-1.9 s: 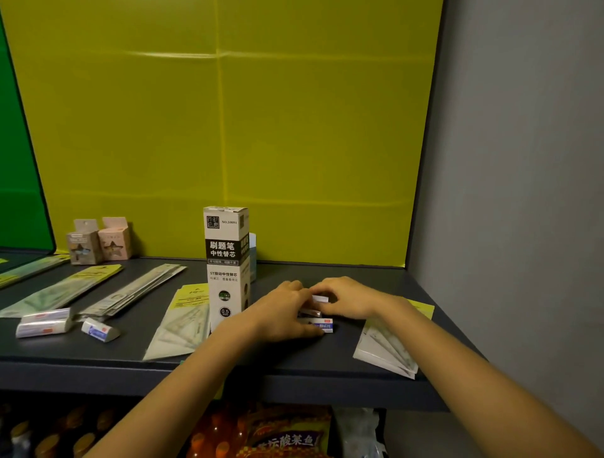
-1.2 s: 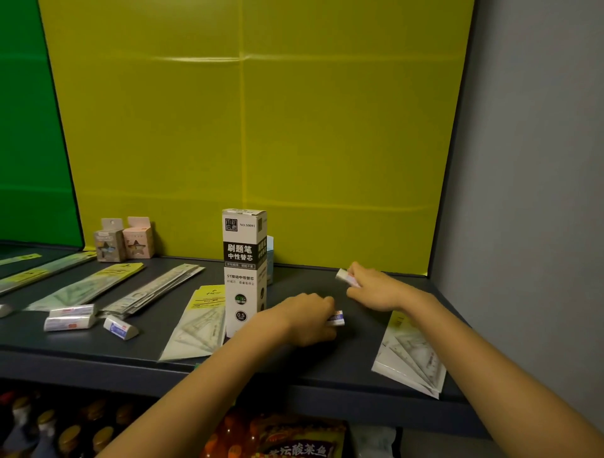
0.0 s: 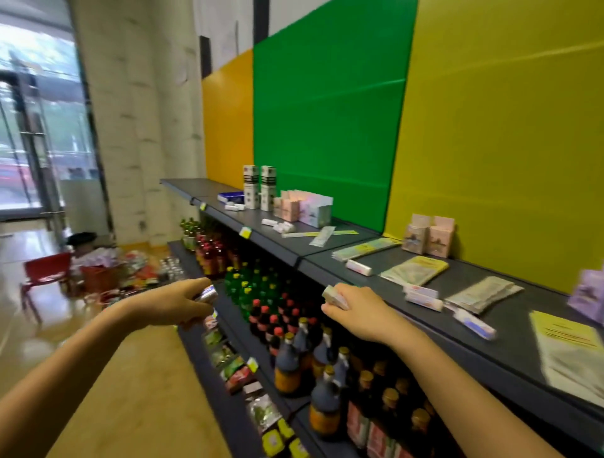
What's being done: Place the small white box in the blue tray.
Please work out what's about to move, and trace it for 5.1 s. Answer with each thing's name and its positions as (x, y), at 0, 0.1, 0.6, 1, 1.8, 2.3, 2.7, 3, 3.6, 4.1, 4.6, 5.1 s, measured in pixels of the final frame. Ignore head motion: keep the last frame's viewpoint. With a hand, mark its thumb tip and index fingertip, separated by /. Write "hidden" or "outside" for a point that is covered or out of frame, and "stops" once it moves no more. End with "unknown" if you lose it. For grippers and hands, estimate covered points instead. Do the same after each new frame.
small white eraser boxes: (207, 293) (171, 288) (123, 250) (136, 215) (161, 180) (204, 172) (228, 173) (238, 180) (246, 188) stops
small white eraser boxes: (335, 297) (302, 285) (220, 240) (202, 209) (206, 181) (238, 176) (249, 183) (253, 187) stops
left hand: (210, 309)/(207, 307) (177, 300)/(180, 300) (135, 254)/(131, 258) (145, 218)/(142, 222) (167, 184)/(165, 189) (211, 174)/(211, 178) (236, 177)/(232, 180) (244, 188)/(240, 185) (249, 193)/(250, 192) stops
right hand: (320, 302)/(337, 308) (288, 290)/(301, 295) (206, 241)/(217, 246) (193, 210)/(200, 215) (201, 180)/(204, 184) (234, 177)/(239, 182) (245, 184)/(250, 184) (249, 188)/(254, 189) (253, 191)/(255, 192) (252, 193)/(255, 193) (252, 192)/(251, 195) (250, 188)/(254, 190)

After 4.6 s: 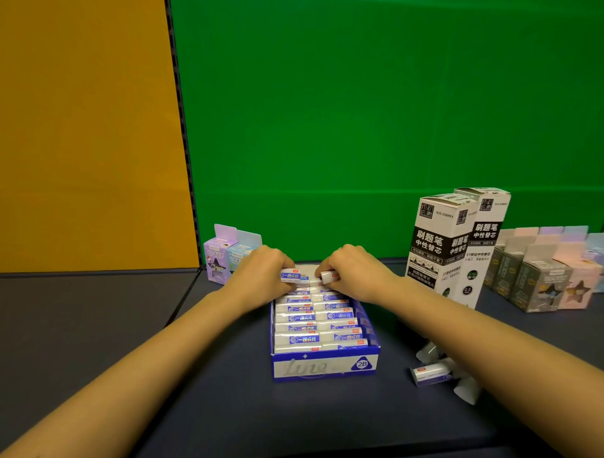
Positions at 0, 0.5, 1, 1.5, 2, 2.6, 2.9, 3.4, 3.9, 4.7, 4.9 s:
small white eraser boxes: (293, 276) (289, 275) (284, 260) (286, 273) (295, 283) stops
small white eraser boxes: (328, 277) (329, 264) (317, 269) (325, 284) (324, 285) (324, 286) (331, 283) stops
small white eraser boxes: (431, 368) (431, 368) (431, 368) (431, 368) (431, 368) (431, 368) (431, 368) (431, 368) (440, 359) (438, 340) (444, 342)
small white eraser boxes: (467, 387) (467, 387) (467, 387) (467, 387) (467, 387) (467, 387) (467, 387) (467, 387) (479, 373) (508, 364) (503, 359)
left hand: (298, 282)/(290, 280) (301, 278)/(288, 277) (303, 262)/(279, 267) (296, 275)/(283, 272) (305, 280)/(299, 262) (301, 282)/(302, 275) (308, 273)/(307, 260) (451, 359)/(440, 329) (459, 373)/(442, 351) (453, 356)/(429, 330) (456, 358)/(428, 329)
right hand: (331, 276)/(321, 286) (321, 267)/(321, 267) (315, 270)/(312, 265) (323, 285)/(315, 276) (327, 283)/(318, 279) (329, 287)/(319, 280) (343, 280)/(326, 277) (492, 356)/(455, 335) (494, 390)/(462, 354) (523, 385)/(497, 358) (516, 382)/(503, 364)

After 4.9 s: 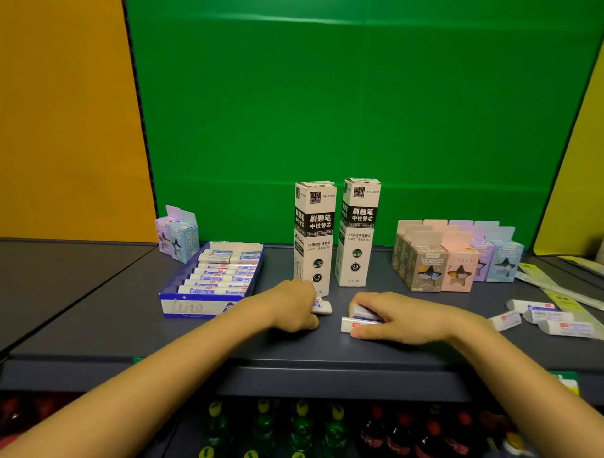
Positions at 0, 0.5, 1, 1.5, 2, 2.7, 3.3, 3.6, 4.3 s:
small white eraser boxes: (322, 306) (291, 274) (182, 246) (175, 238) (190, 240) (187, 239) (192, 243) (206, 252) (205, 254)
small white eraser boxes: (360, 320) (347, 304) (251, 269) (239, 250) (246, 257) stops
left hand: (317, 315)/(309, 294) (296, 285)/(289, 283) (200, 250)/(198, 256) (183, 221)/(195, 241) (195, 228)/(207, 241) (195, 244)/(196, 240) (204, 252)/(201, 243) (213, 264)/(213, 254) (213, 262)/(217, 253)
right hand: (347, 331)/(354, 322) (333, 310)/(342, 310) (230, 269)/(238, 270) (223, 254)/(230, 246) (231, 263)/(232, 254) (234, 260)/(235, 256) stops

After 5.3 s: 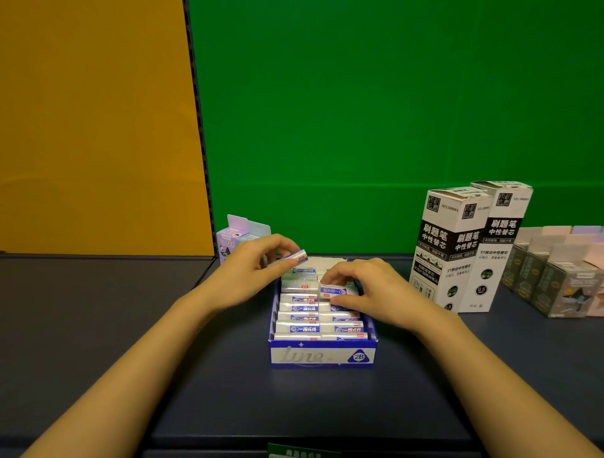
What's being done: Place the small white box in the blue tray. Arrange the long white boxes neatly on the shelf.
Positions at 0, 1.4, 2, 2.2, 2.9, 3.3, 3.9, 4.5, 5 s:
small white eraser boxes: (294, 259) (303, 293) (320, 306) (320, 306) (320, 306) hidden hidden hidden hidden
small white eraser boxes: (332, 292) (331, 296) (354, 302) (354, 302) (354, 302) hidden hidden hidden hidden
long white pen refill box: (448, 255) (448, 255) (448, 255) (448, 255) (448, 264) (469, 265) outside outside outside
long white pen refill box: (497, 246) (497, 246) (497, 246) (497, 246) (486, 250) (531, 258) outside hidden hidden
left hand: (297, 256)/(302, 247) (307, 298)/(308, 290) (394, 284)/(378, 247) (443, 291)/(412, 224) (476, 274)/(430, 182) (511, 271)/(455, 200) outside unknown
right hand: (328, 297)/(318, 279) (331, 292)/(325, 283) (411, 310)/(398, 309) (497, 278)/(506, 264) (476, 259)/(515, 196) (534, 255)/(544, 221) outside unknown

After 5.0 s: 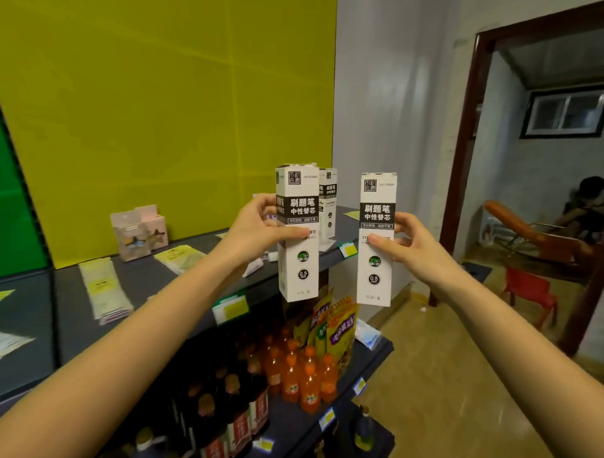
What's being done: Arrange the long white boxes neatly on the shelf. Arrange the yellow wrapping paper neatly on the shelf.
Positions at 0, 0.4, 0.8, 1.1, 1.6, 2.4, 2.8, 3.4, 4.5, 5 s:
long white pen refill box: (298, 232) (354, 214) (364, 206) (352, 202) (332, 203) stops
long white pen refill box: (377, 239) (407, 206) (402, 190) (381, 184) (352, 192) stops
yellow-topped ruler set packets: (291, 242) (291, 242) (291, 242) (291, 242) (291, 242) (291, 242) (291, 242) (301, 236) (335, 216) (379, 229)
yellow-topped ruler set packets: (354, 215) (354, 215) (354, 215) (354, 215) (354, 215) (354, 215) (354, 215) (367, 216) (382, 204) (418, 211)
left hand: (305, 233)/(289, 206) (368, 211)/(351, 192) (384, 201)/(365, 186) (373, 196)/(356, 182) (353, 195)/(332, 180) (363, 205)/(358, 195) (316, 233)/(296, 235) (317, 239)/(271, 226) (321, 227)/(297, 225) (345, 248)/(326, 247)
right hand: (371, 233)/(380, 212) (405, 203)/(408, 189) (402, 189)/(399, 175) (382, 182)/(379, 169) (352, 192)/(348, 180) (370, 194)/(363, 192) (371, 212)/(371, 213) (363, 221)/(363, 207) (378, 211)/(373, 205) (413, 217)/(403, 210)

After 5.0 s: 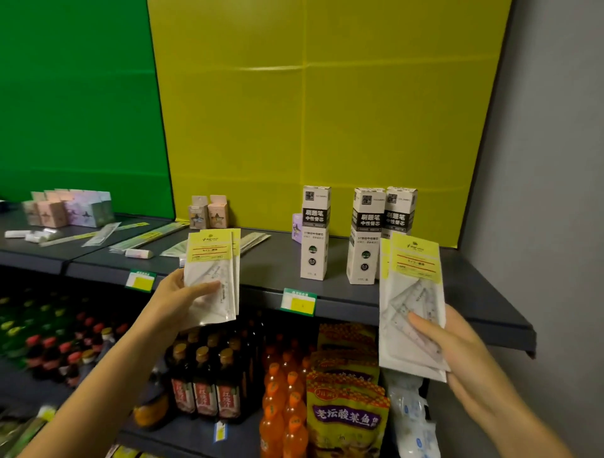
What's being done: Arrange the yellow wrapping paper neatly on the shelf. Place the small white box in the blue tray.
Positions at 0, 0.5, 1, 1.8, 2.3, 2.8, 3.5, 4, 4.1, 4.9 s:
yellow-topped ruler set packets: (211, 276) (76, 283) (44, 238) (155, 218) (132, 226) stops
yellow-topped ruler set packets: (413, 305) (228, 300) (164, 244) (189, 209) (171, 217) (162, 227) (131, 212) stops
small white eraser box: (138, 253) (138, 253) (138, 253) (138, 253) (138, 253) (143, 253) hidden hidden hidden (123, 216)
small white and blue eraser box: (226, 267) (226, 267) (226, 267) (226, 267) (226, 267) (227, 266) (229, 266) (207, 254) (204, 256) (193, 221)
small white eraser box: (193, 256) (193, 256) (193, 256) (193, 256) (193, 256) (193, 256) (193, 256) (199, 256) (199, 257) (138, 216)
small white eraser box: (194, 263) (194, 263) (194, 263) (194, 263) (194, 263) (194, 263) (194, 263) (192, 263) (193, 264) (182, 222)
left hand: (220, 285)/(214, 273) (101, 292)/(95, 278) (81, 245)/(87, 243) (192, 230)/(198, 226) (181, 229)/(178, 235) (153, 240)/(158, 242) (165, 234)/(171, 232) (201, 250)/(206, 250) (201, 252)/(204, 251) (136, 216)/(138, 216)
right hand: (407, 313)/(405, 290) (247, 311)/(252, 290) (198, 254)/(199, 245) (213, 224)/(217, 219) (199, 232)/(208, 227) (192, 236)/(214, 232) (208, 264)/(220, 260) (187, 254)/(195, 251) (181, 260)/(191, 254) (170, 221)/(179, 219)

